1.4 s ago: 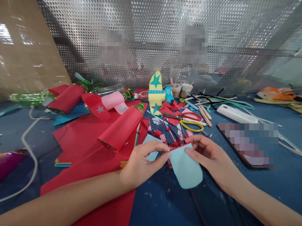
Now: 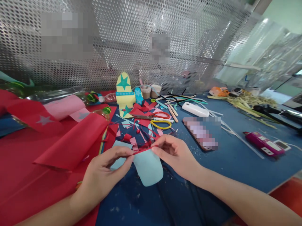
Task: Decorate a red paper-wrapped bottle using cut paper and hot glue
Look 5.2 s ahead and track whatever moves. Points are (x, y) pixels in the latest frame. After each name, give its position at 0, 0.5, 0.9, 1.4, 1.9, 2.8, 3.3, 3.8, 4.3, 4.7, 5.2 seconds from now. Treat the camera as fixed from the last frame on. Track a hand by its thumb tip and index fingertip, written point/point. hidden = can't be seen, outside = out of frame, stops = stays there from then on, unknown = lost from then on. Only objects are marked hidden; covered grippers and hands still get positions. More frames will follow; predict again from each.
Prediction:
light blue rounded paper cutout: (149, 167) (148, 166) (147, 163) (148, 166) (146, 162) (162, 152) (170, 155) (165, 160) (154, 181) (151, 176) (139, 182)
short thin red paper strip: (143, 150) (143, 150) (145, 149) (143, 149) (144, 148) hidden hidden (142, 161) (140, 154) (140, 151) (144, 157)
left hand: (131, 159)/(132, 157) (130, 157)/(132, 157) (131, 156)/(132, 156) (134, 160)/(135, 156) (132, 158)/(133, 155) (133, 156)/(137, 149) (145, 174)/(154, 167) (138, 161)/(142, 162) (137, 158)/(138, 155) (134, 154)/(139, 151) (137, 159)/(142, 159)
right hand: (152, 150)/(154, 151) (153, 145)/(151, 152) (154, 146)/(151, 149) (152, 148)/(152, 150) (152, 152)/(157, 144) (167, 133)/(165, 134) (166, 134)/(165, 135) (160, 138)/(159, 140) (149, 161)/(148, 160) (150, 157)/(152, 155) (148, 160)/(144, 157)

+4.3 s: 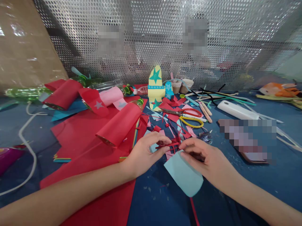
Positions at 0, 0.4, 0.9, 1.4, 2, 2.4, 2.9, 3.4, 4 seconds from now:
light blue rounded paper cutout: (184, 173) (181, 168) (170, 170) stops
short thin red paper strip: (172, 144) (172, 142) (176, 149) (176, 150) (173, 137) (170, 134) (167, 130) stops
dark blue hot glue gun: (205, 158) (205, 158) (205, 158) (205, 158) (205, 158) (210, 152) (205, 133) (196, 149) (194, 166)
left hand: (169, 147)/(170, 145) (166, 143)/(171, 142) (169, 149)/(174, 149) (171, 152)/(175, 151) (165, 142)/(167, 139) (163, 137)/(165, 133) (163, 135)/(161, 133) (164, 138)/(162, 135) (161, 138)/(162, 135)
right hand: (181, 153)/(180, 152) (182, 149)/(184, 149) (180, 152)/(176, 148) (183, 150)/(183, 151) (198, 143)/(208, 149) (205, 159)/(208, 154) (188, 142)/(190, 144) (192, 157)/(184, 160) (191, 185)/(182, 164)

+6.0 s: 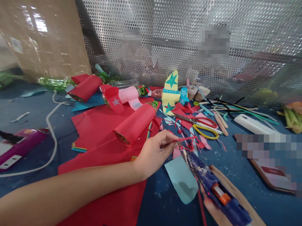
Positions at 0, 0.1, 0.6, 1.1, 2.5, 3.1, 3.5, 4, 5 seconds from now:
short thin red paper strip: (185, 139) (185, 139) (185, 138) (185, 138) (182, 135) stops
dark blue hot glue gun: (216, 188) (216, 189) (217, 189) (216, 188) (222, 180) (222, 181) (225, 177) (221, 177) (222, 176)
left hand: (175, 144)/(178, 143) (175, 144)/(178, 142) (177, 144)/(177, 142) (176, 143)/(177, 142) (176, 140)/(174, 139) stops
right hand: (203, 200)/(199, 177) (203, 201)/(195, 177) (204, 200)/(194, 177) (204, 198)/(194, 179) (208, 192)/(200, 175) (211, 198)/(200, 181) (214, 188)/(203, 172) (212, 188)/(198, 174) (215, 189)/(201, 173)

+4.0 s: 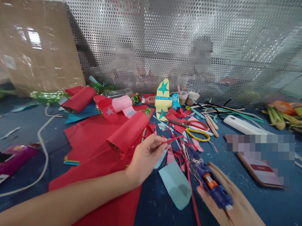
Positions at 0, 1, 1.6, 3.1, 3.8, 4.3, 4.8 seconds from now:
light blue rounded paper cutout: (176, 185) (176, 185) (176, 185) (189, 176) (186, 176) (187, 173) (186, 172)
short thin red paper strip: (174, 139) (173, 139) (172, 136) (177, 143) (181, 152) (183, 150) (184, 150)
dark blue hot glue gun: (208, 178) (209, 177) (211, 171) (220, 195) stops
left hand: (166, 146)/(166, 145) (166, 145)/(165, 145) (165, 143)/(162, 142) (169, 149)/(170, 147) (170, 157)/(175, 154) stops
right hand: (203, 190)/(191, 178) (206, 191)/(194, 176) (207, 184)/(202, 169) (192, 154)/(201, 150) (188, 156)/(201, 151) (190, 154)/(203, 150) (189, 153)/(195, 147)

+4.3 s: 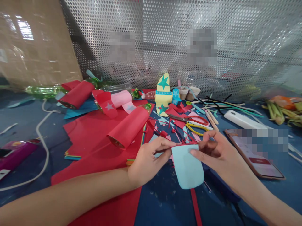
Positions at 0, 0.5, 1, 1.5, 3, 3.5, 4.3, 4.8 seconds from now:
light blue rounded paper cutout: (188, 166) (187, 165) (186, 163) (187, 161) (186, 162) (185, 164) (182, 164) (185, 169)
left hand: (170, 150)/(175, 148) (171, 150)/(176, 149) (171, 151)/(177, 148) (172, 154)/(179, 150) (174, 153)/(177, 152) (175, 150)/(175, 150) (175, 152)/(173, 151) (179, 152)/(175, 150)
right hand: (191, 148)/(204, 144) (190, 147)/(196, 141) (188, 148)/(190, 144) (189, 148)/(192, 146) (189, 151)/(194, 150) (195, 146)/(191, 146) (190, 150)/(189, 149) (190, 149)/(191, 151)

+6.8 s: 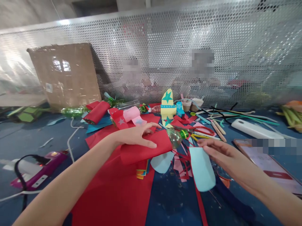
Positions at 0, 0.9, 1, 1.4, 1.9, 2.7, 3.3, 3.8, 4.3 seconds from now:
light blue rounded paper cutout: (202, 168) (208, 157) (207, 160) (206, 166) (205, 161) (198, 157) (173, 147) stops
green bottle wrapped in plain red paper: (152, 145) (166, 139) (168, 141) (171, 147) (172, 143) (162, 132) (161, 130) (160, 130) (159, 132)
left hand: (157, 146)/(161, 128) (155, 123)/(159, 125) (159, 138)/(161, 131) (163, 149)/(165, 135) (160, 150)/(162, 133) (152, 138)/(151, 122) (157, 139)/(157, 122) (155, 140)/(155, 121) (153, 139)/(153, 122)
right hand: (202, 145)/(199, 148) (209, 138)/(207, 140) (207, 139)/(206, 141) (206, 144)/(204, 148) (207, 142)/(205, 142) (196, 140)/(196, 141) (175, 137)/(175, 135) (175, 135)/(174, 136) (175, 137)/(174, 138)

